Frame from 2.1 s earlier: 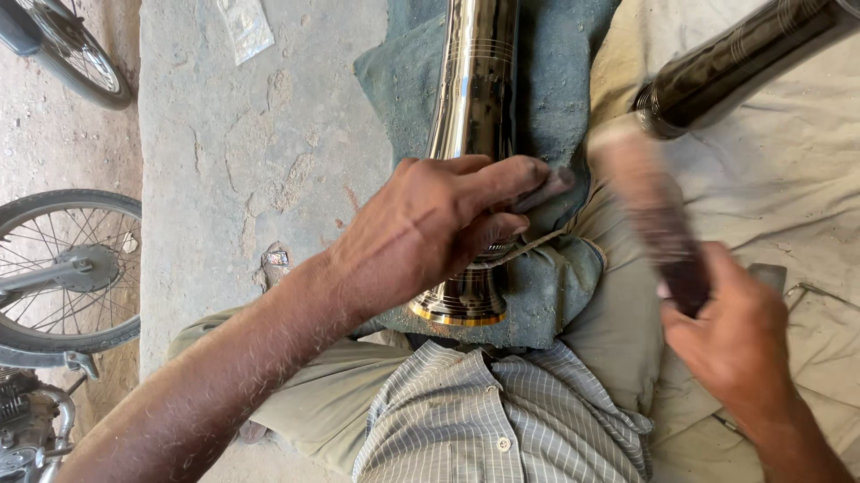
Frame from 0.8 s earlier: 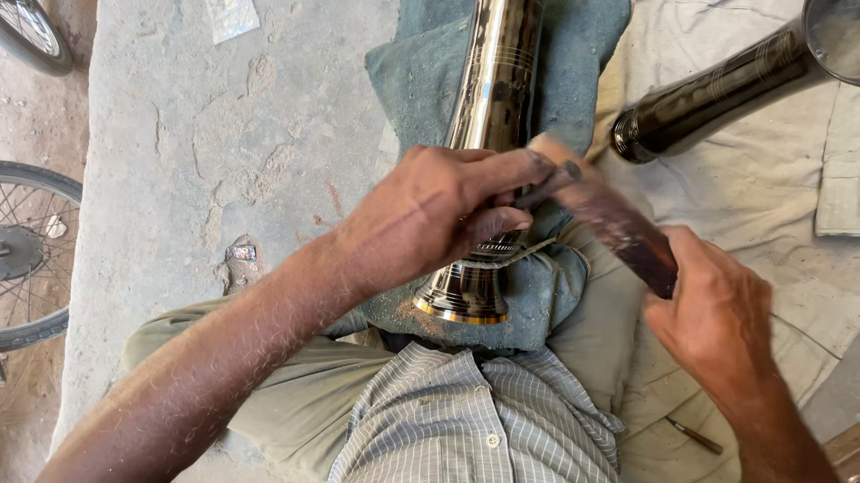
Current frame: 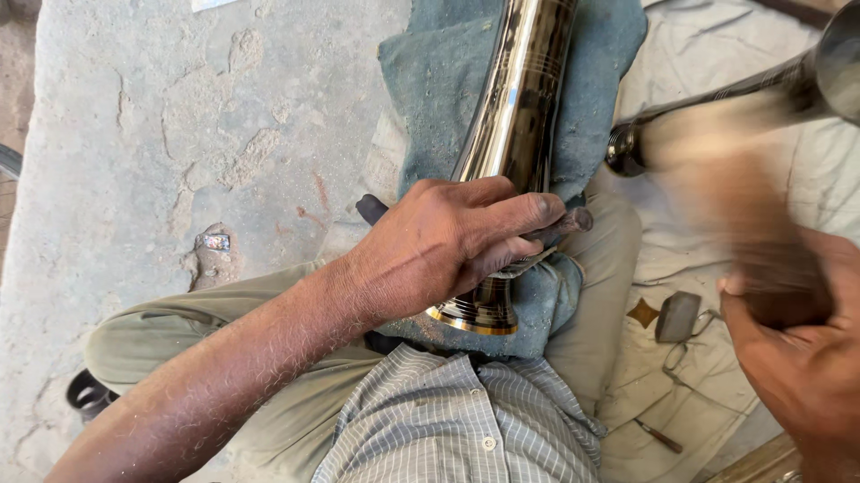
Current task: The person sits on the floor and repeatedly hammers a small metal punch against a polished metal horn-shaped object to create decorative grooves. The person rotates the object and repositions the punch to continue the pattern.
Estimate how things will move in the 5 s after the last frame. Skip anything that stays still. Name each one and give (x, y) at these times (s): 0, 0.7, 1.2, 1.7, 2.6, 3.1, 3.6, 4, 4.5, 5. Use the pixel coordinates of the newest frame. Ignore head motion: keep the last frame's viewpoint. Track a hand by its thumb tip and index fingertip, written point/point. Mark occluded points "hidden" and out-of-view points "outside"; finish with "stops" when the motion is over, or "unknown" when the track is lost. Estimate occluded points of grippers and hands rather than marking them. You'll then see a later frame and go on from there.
polished engraved metal vase: (515, 134) (501, 115) (478, 130) (475, 121) (462, 135) (470, 126) (476, 135) (469, 121) (486, 126) (476, 138)
small metal punch: (556, 229) (557, 212) (512, 228) (516, 207) (489, 192) (478, 207) (453, 184) (462, 194) (442, 190) (454, 195)
wooden mallet stick: (750, 221) (680, 186) outside (834, 146) (639, 172) (633, 185) (630, 164) (675, 146) (611, 149) (613, 155)
left hand: (537, 256)/(561, 205) (535, 244)/(564, 196) (496, 258)/(511, 209) (503, 239)/(538, 183) (480, 236)/(503, 180) (472, 244)/(484, 185) (467, 227)/(465, 177) (459, 226)/(462, 192) (454, 227)/(447, 180) (465, 238)/(464, 185)
right hand: (726, 283)/(758, 249) (707, 250)/(730, 205) (754, 291)/(771, 232) (691, 247)/(723, 198) (730, 262)/(742, 197) (739, 255)/(721, 191) (758, 238)/(733, 175) (733, 219)/(741, 130) (777, 217)/(739, 131) (743, 221)/(724, 137)

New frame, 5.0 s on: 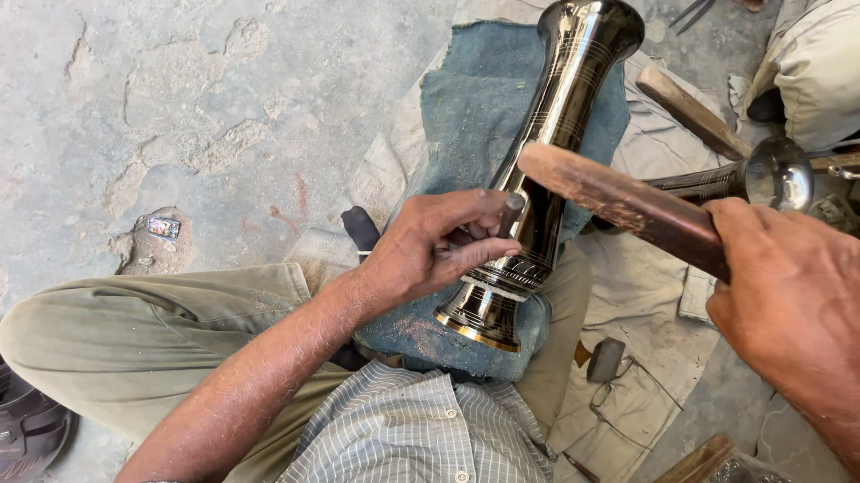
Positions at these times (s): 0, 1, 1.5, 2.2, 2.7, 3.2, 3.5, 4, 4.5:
polished engraved metal vase: (540, 174) (544, 184) (567, 180) (572, 185) (578, 195) (577, 189) (578, 193) (570, 195) (579, 191)
small metal punch: (509, 217) (471, 150) (614, 253) (618, 284) (615, 298) (616, 274) (615, 283) (592, 303) (611, 283)
wooden mallet stick: (629, 211) (640, 268) (718, 315) (664, 320) (644, 330) (700, 335) (696, 345) (633, 341) (634, 301)
left hand: (512, 255)/(520, 210) (485, 153)/(477, 131) (598, 280)/(605, 249) (588, 273)/(625, 261) (572, 289)/(613, 275) (595, 289)/(619, 262) (595, 289)/(624, 266) (572, 301)/(593, 281) (590, 293)/(620, 265)
right hand: (720, 274)/(714, 212) (574, 338)/(589, 303) (580, 330)/(612, 307) (612, 374)/(629, 366) (638, 380)/(655, 361) (633, 368)/(650, 365) (627, 362)/(645, 355) (635, 386)/(651, 372) (638, 356)/(659, 342)

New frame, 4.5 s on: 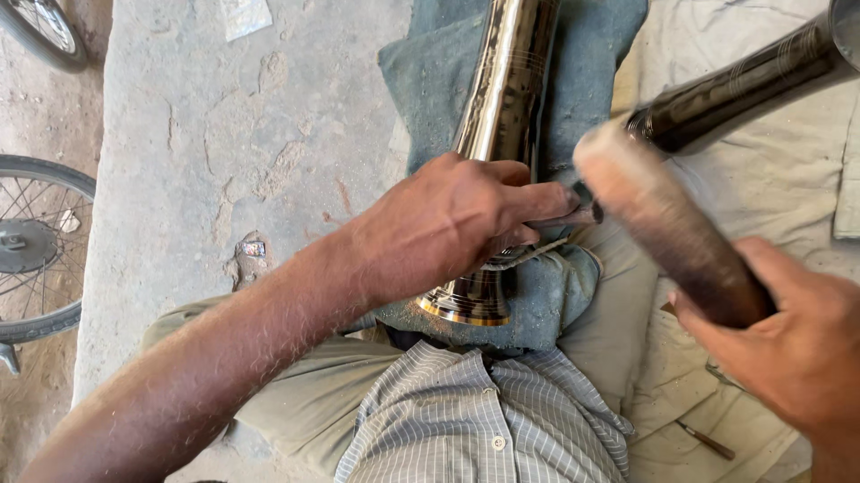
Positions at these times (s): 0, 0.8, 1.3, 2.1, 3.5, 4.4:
polished engraved metal vase: (499, 121) (487, 110) (477, 112) (457, 115) (445, 106) (439, 108)
small metal punch: (567, 217) (518, 188) (522, 210) (497, 195) (459, 206) (449, 167)
wooden mallet stick: (675, 228) (664, 206) (795, 162) (649, 171) (611, 193) (637, 155)
left hand: (541, 235)/(577, 193) (514, 231)/(537, 178) (502, 240)/(533, 191) (479, 227)/(509, 172) (453, 227)/(491, 184) (446, 208)/(461, 144)
right hand: (690, 296)/(718, 274) (663, 307)/(689, 271) (676, 272)/(713, 249) (662, 261)/(697, 237) (677, 259)/(722, 209) (710, 248)/(751, 216)

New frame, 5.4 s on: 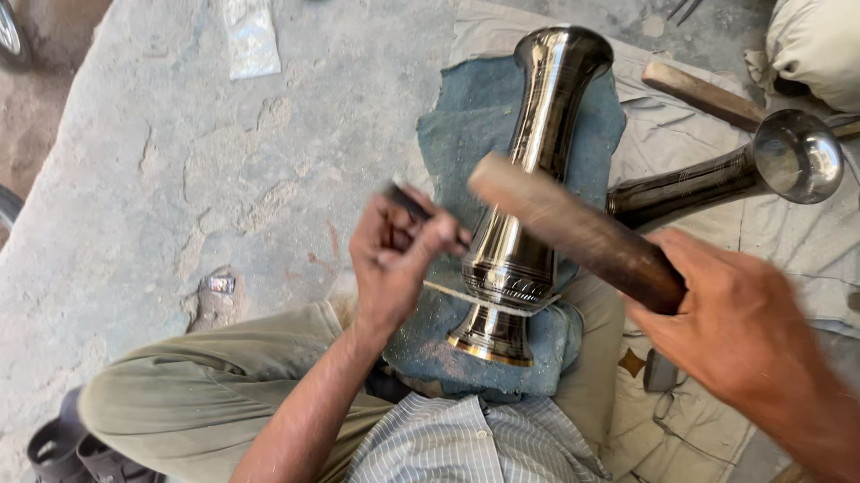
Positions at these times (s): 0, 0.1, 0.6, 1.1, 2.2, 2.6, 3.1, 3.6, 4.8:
polished engraved metal vase: (529, 195) (525, 193) (551, 194) (570, 195) (571, 201) (570, 199) (565, 208) stops
small metal punch: (422, 213) (434, 187) (562, 216) (610, 285) (610, 303) (606, 283) (602, 305) (603, 286) (596, 288)
wooden mallet stick: (580, 233) (596, 232) (589, 265) (685, 314) (664, 342) (746, 359) (659, 337) (780, 366) (690, 304)
left hand: (451, 228)/(438, 208) (451, 198)/(439, 177) (572, 241)/(560, 223) (594, 301)/(614, 275) (600, 308)/(611, 286) (596, 305)/(617, 275) (583, 313)/(604, 289) (593, 305)/(623, 274) (581, 309)/(608, 276)
right hand: (633, 305)/(649, 288) (597, 310)/(606, 280) (562, 315)/(565, 282) (618, 373)/(636, 357) (654, 383)/(673, 370) (659, 379)/(680, 364) (678, 378)/(694, 360) (691, 374)/(722, 367) (691, 362)/(711, 333)

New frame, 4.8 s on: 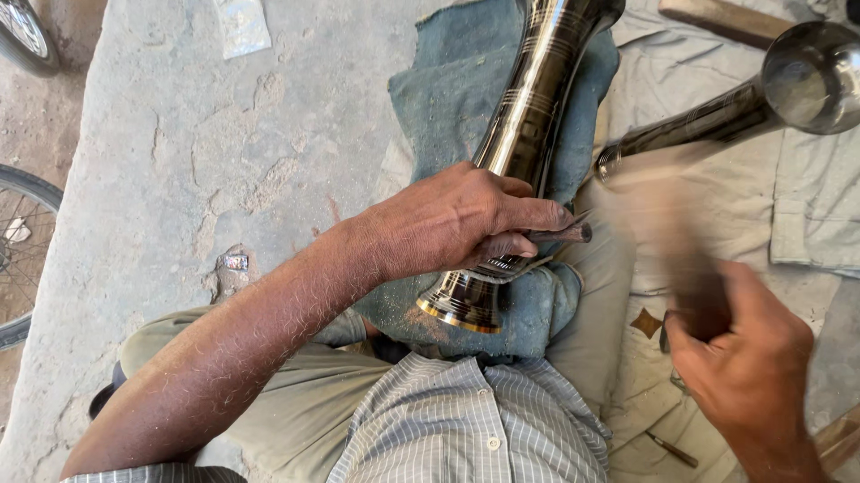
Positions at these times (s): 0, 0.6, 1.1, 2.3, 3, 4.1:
polished engraved metal vase: (517, 148) (501, 150) (499, 146) (480, 143) (470, 151) (514, 145)
small metal punch: (556, 235) (520, 238) (532, 218) (503, 196) (480, 211) (571, 206)
wooden mallet stick: (679, 248) (780, 232) (776, 207) (823, 228) (782, 203) (702, 256)
left hand: (539, 257)/(572, 222) (509, 258)/(529, 221) (517, 247)/(556, 202) (487, 232)/(523, 180) (470, 239)/(491, 193) (568, 235)/(573, 205)
right hand: (678, 310)/(701, 278) (682, 294)/(702, 253) (692, 284)/(707, 257) (723, 289)/(747, 259) (752, 300)/(760, 275) (562, 292)/(589, 254)

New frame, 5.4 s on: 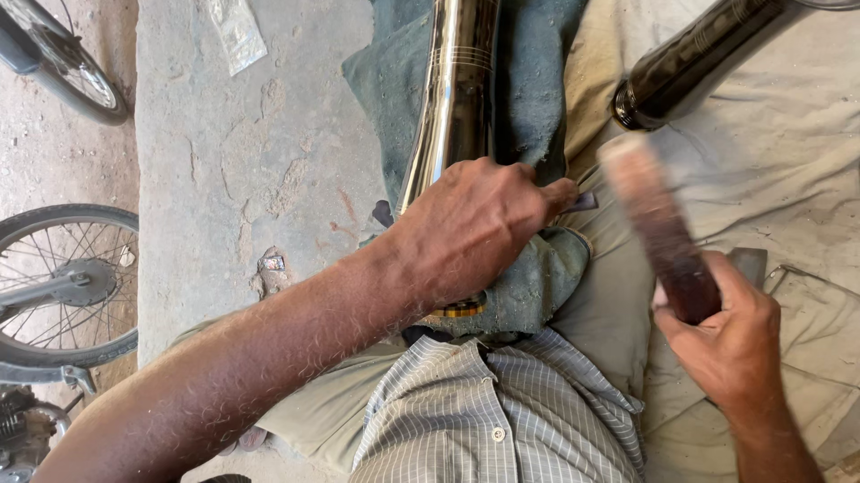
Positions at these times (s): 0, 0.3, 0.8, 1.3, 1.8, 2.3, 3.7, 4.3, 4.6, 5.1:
polished engraved metal vase: (453, 114) (453, 115) (454, 111) (451, 114) (450, 117) (451, 112) (436, 114) (427, 117) (418, 116) (417, 115)
small metal punch: (571, 204) (567, 213) (567, 189) (559, 195) (546, 213) (549, 191) (519, 195) (506, 211) (485, 178) (486, 189)
wooden mallet stick: (661, 231) (772, 256) (671, 231) (690, 215) (777, 241) (761, 210) (632, 196) (731, 214) (774, 258) (648, 176)
left hand: (519, 202)/(571, 173) (514, 213)/(570, 185) (519, 182)/(574, 157) (514, 186)/(564, 160) (515, 218)/(538, 195) (515, 198)/(548, 165) (498, 217)/(519, 174) (483, 234)/(500, 200) (472, 215)/(488, 165) (474, 215)/(492, 168)
right hand: (658, 303)/(672, 272) (657, 300)/(684, 269) (646, 306)/(665, 276) (662, 300)/(678, 255) (666, 300)/(692, 263) (656, 284)/(684, 253) (651, 262)/(667, 208) (686, 277)/(708, 245) (699, 263)/(738, 234) (667, 243)/(674, 192)

